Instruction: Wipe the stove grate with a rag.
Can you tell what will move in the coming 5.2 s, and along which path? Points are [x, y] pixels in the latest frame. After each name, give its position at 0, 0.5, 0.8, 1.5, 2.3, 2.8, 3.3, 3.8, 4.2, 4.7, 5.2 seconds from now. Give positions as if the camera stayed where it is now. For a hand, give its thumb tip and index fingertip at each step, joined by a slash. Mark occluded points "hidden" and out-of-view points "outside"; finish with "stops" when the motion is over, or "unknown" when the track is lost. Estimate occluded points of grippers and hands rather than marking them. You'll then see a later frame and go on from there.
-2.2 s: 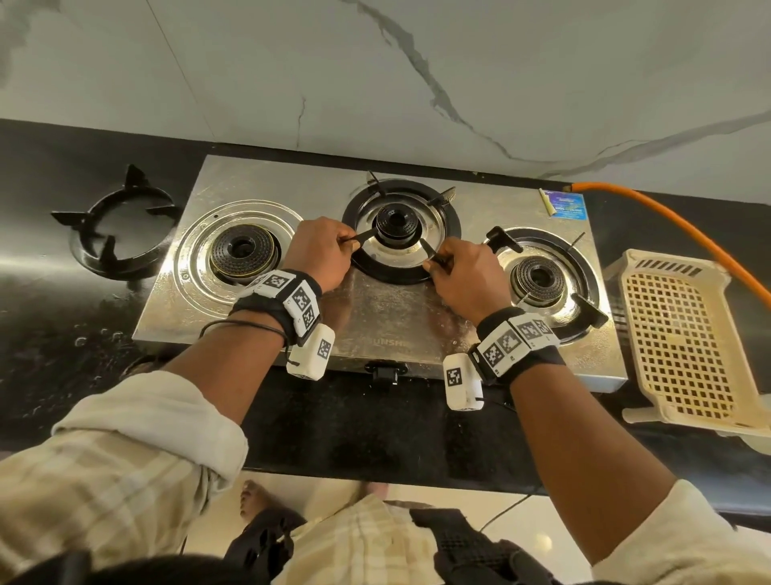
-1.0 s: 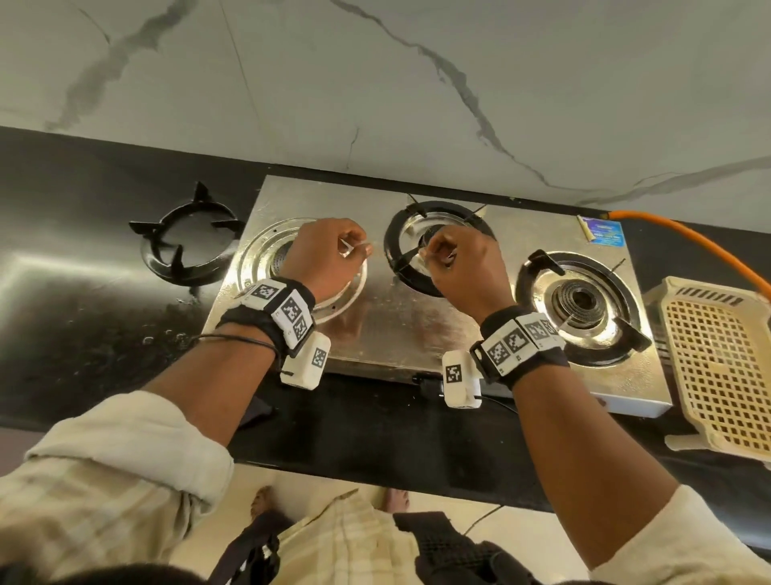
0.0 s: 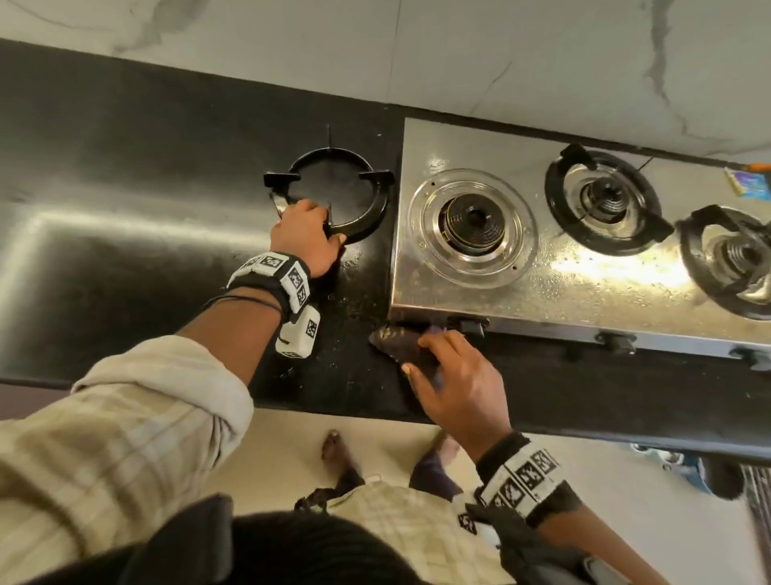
black stove grate: [331, 194] [310, 228] [290, 296] [295, 316] [305, 317] [297, 321] [300, 319] [303, 318] [298, 317] [307, 312] [307, 317]
dark purple rag: [404, 346] [407, 363] [404, 325] [319, 376] [354, 345] [335, 353] [296, 295] [318, 304] [266, 291] [258, 317] [170, 330]
left hand: [343, 235]/[325, 222] [333, 266]/[312, 258] [315, 348]/[304, 337] [309, 376]/[287, 320] [313, 373]/[298, 316] [303, 373]/[291, 320] [306, 373]/[296, 317] [312, 357]/[296, 317] [312, 355]/[296, 318] [325, 349]/[310, 316] [324, 352]/[310, 318]
right hand: [409, 371]/[420, 347] [413, 367]/[415, 353] [416, 316]/[418, 287] [344, 374]/[326, 343] [365, 319]/[358, 294] [335, 309]/[338, 302] [329, 265]/[310, 254] [351, 292]/[333, 285] [307, 265]/[294, 251] [309, 300]/[289, 287] [256, 290]/[214, 295]

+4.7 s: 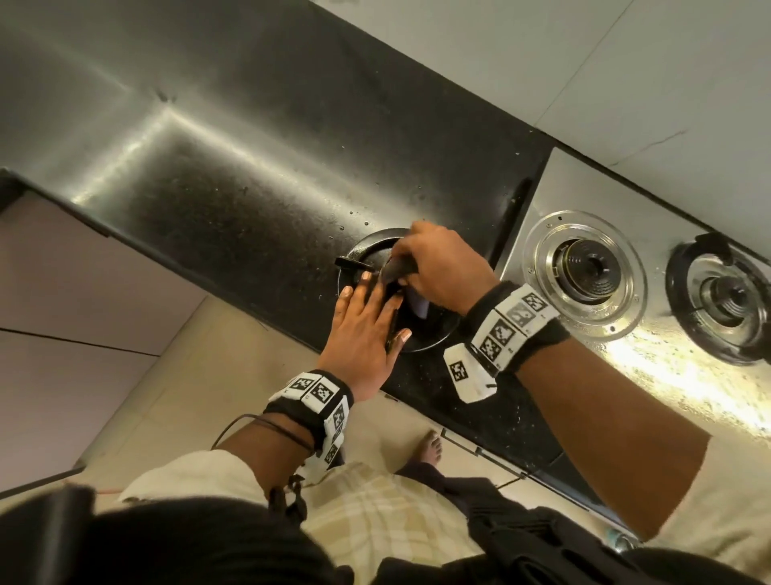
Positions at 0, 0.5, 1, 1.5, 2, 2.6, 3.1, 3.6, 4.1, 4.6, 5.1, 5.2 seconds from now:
dark purple rag: [401, 275] [348, 252] [360, 255] [354, 251] [347, 260] [338, 251] [406, 251] [415, 320] [395, 305] [422, 301] [393, 319] [375, 321]
left hand: [406, 330]/[399, 294] [405, 332]/[399, 296] [405, 330]/[399, 291] [406, 332]/[394, 305] [397, 328]/[379, 302] [397, 328]/[384, 297] [398, 327]/[383, 304] [352, 263]/[346, 248] [345, 280]/[331, 287] [355, 295]/[339, 306] [364, 308]/[351, 323] [358, 312]/[352, 327]
right hand: [408, 280]/[396, 260] [369, 251]/[330, 241] [380, 250]/[372, 247] [370, 248]/[344, 233] [368, 254]/[338, 247] [340, 253]/[343, 249] [383, 244]/[396, 241] [409, 302]/[406, 296] [402, 303]/[398, 291] [408, 306]/[422, 282] [378, 330]/[396, 301] [370, 339]/[380, 305]

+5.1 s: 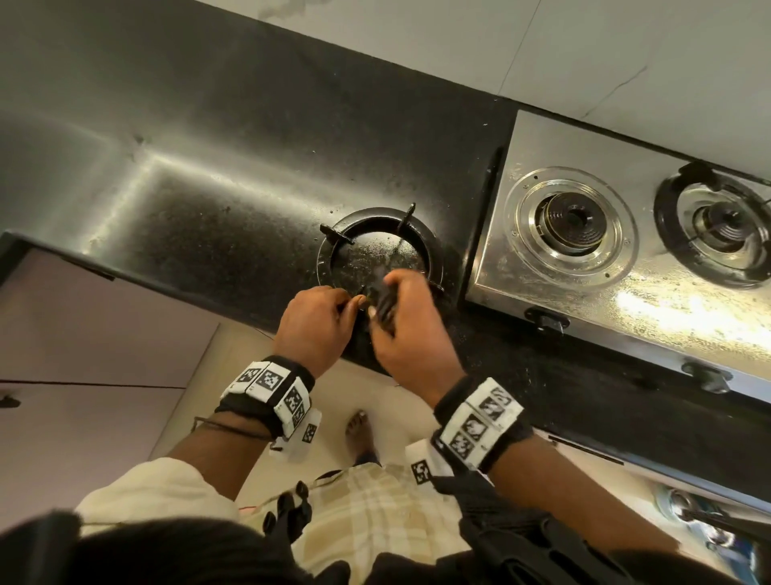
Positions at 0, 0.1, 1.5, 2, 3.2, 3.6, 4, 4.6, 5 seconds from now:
black stove grate: [379, 265] [381, 266] [386, 282] [461, 219] [613, 159] [606, 180] [589, 205] [570, 226] [570, 226]
dark purple rag: [383, 303] [368, 309] [471, 315] [537, 290] [728, 174] [709, 207] [652, 268] [618, 311] [639, 312]
left hand: [355, 298]/[347, 316] [351, 304]/[348, 319] [359, 299]/[351, 315] [430, 244]/[419, 261] [622, 120]/[591, 151] [587, 152]/[560, 176] [559, 188]/[537, 206] [542, 223]/[523, 231] [550, 230]/[534, 240]
right hand: [371, 315]/[383, 285] [366, 327]/[371, 293] [453, 303]/[460, 305] [516, 257]/[526, 243] [720, 135]/[721, 155] [696, 176]/[698, 187] [644, 242]/[651, 249] [613, 283]/[618, 291] [644, 282]/[643, 288]

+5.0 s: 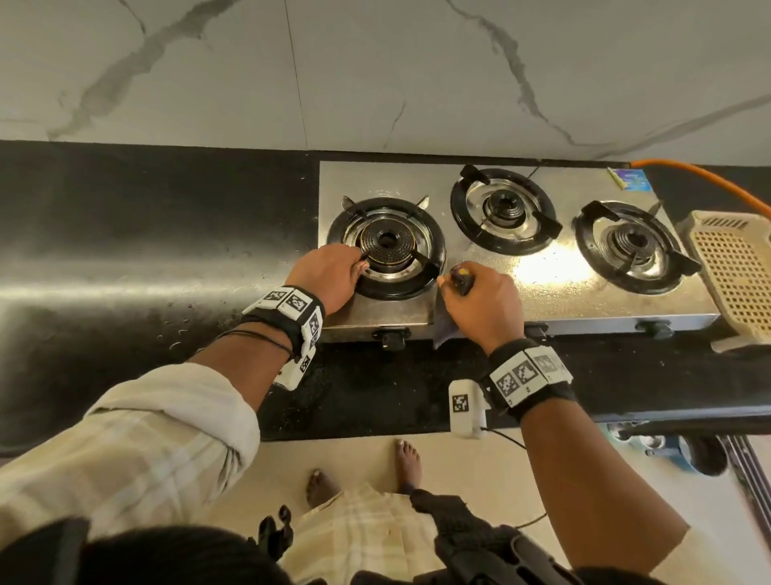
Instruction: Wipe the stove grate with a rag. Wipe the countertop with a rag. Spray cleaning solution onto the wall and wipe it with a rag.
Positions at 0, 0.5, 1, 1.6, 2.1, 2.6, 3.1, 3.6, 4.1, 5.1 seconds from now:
dark purple rag: [451, 304] [416, 342] [346, 378] [194, 381] [166, 321] [286, 340] [308, 427] [487, 343] [741, 270] [739, 288]
left hand: [362, 259]/[356, 271] [345, 271]/[330, 279] [187, 382]/[164, 369] [174, 425]/[134, 369] [178, 426]/[108, 365] [210, 437]/[155, 364] [265, 405]/[271, 355] [401, 350]/[390, 317] [638, 327]/[633, 301] [647, 332]/[651, 315]
right hand: [444, 279]/[447, 283] [404, 305]/[429, 302] [355, 397]/[354, 370] [206, 411]/[203, 376] [174, 352]/[160, 323] [298, 368]/[285, 327] [327, 436]/[307, 406] [509, 354]/[501, 327] [768, 283]/[764, 264] outside

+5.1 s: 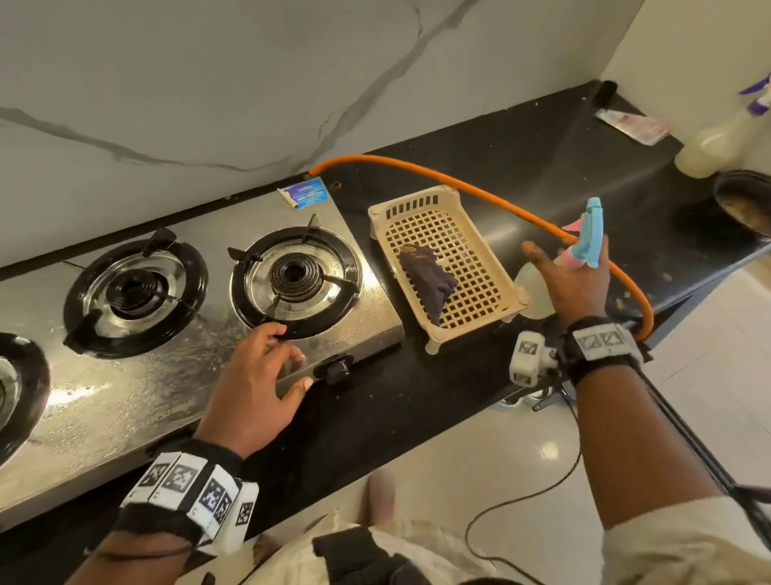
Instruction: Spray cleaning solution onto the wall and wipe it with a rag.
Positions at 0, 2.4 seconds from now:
spray bottle with blue and pink nozzle: [553, 276] [28, 232]
left hand: [306, 389]/[302, 368] outside
right hand: [528, 246]/[567, 234] outside

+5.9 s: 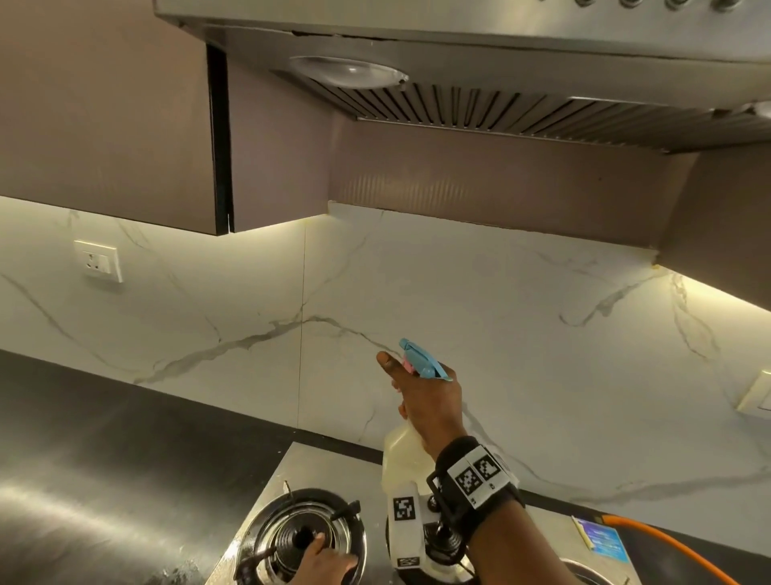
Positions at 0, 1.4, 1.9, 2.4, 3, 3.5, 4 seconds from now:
spray bottle with blue and pink nozzle: [411, 434] [527, 550] [587, 489] [580, 508] outside outside outside
right hand: [388, 354]/[408, 357] [522, 459]/[519, 494] [606, 407]/[619, 419] [584, 420]/[587, 430] outside outside outside

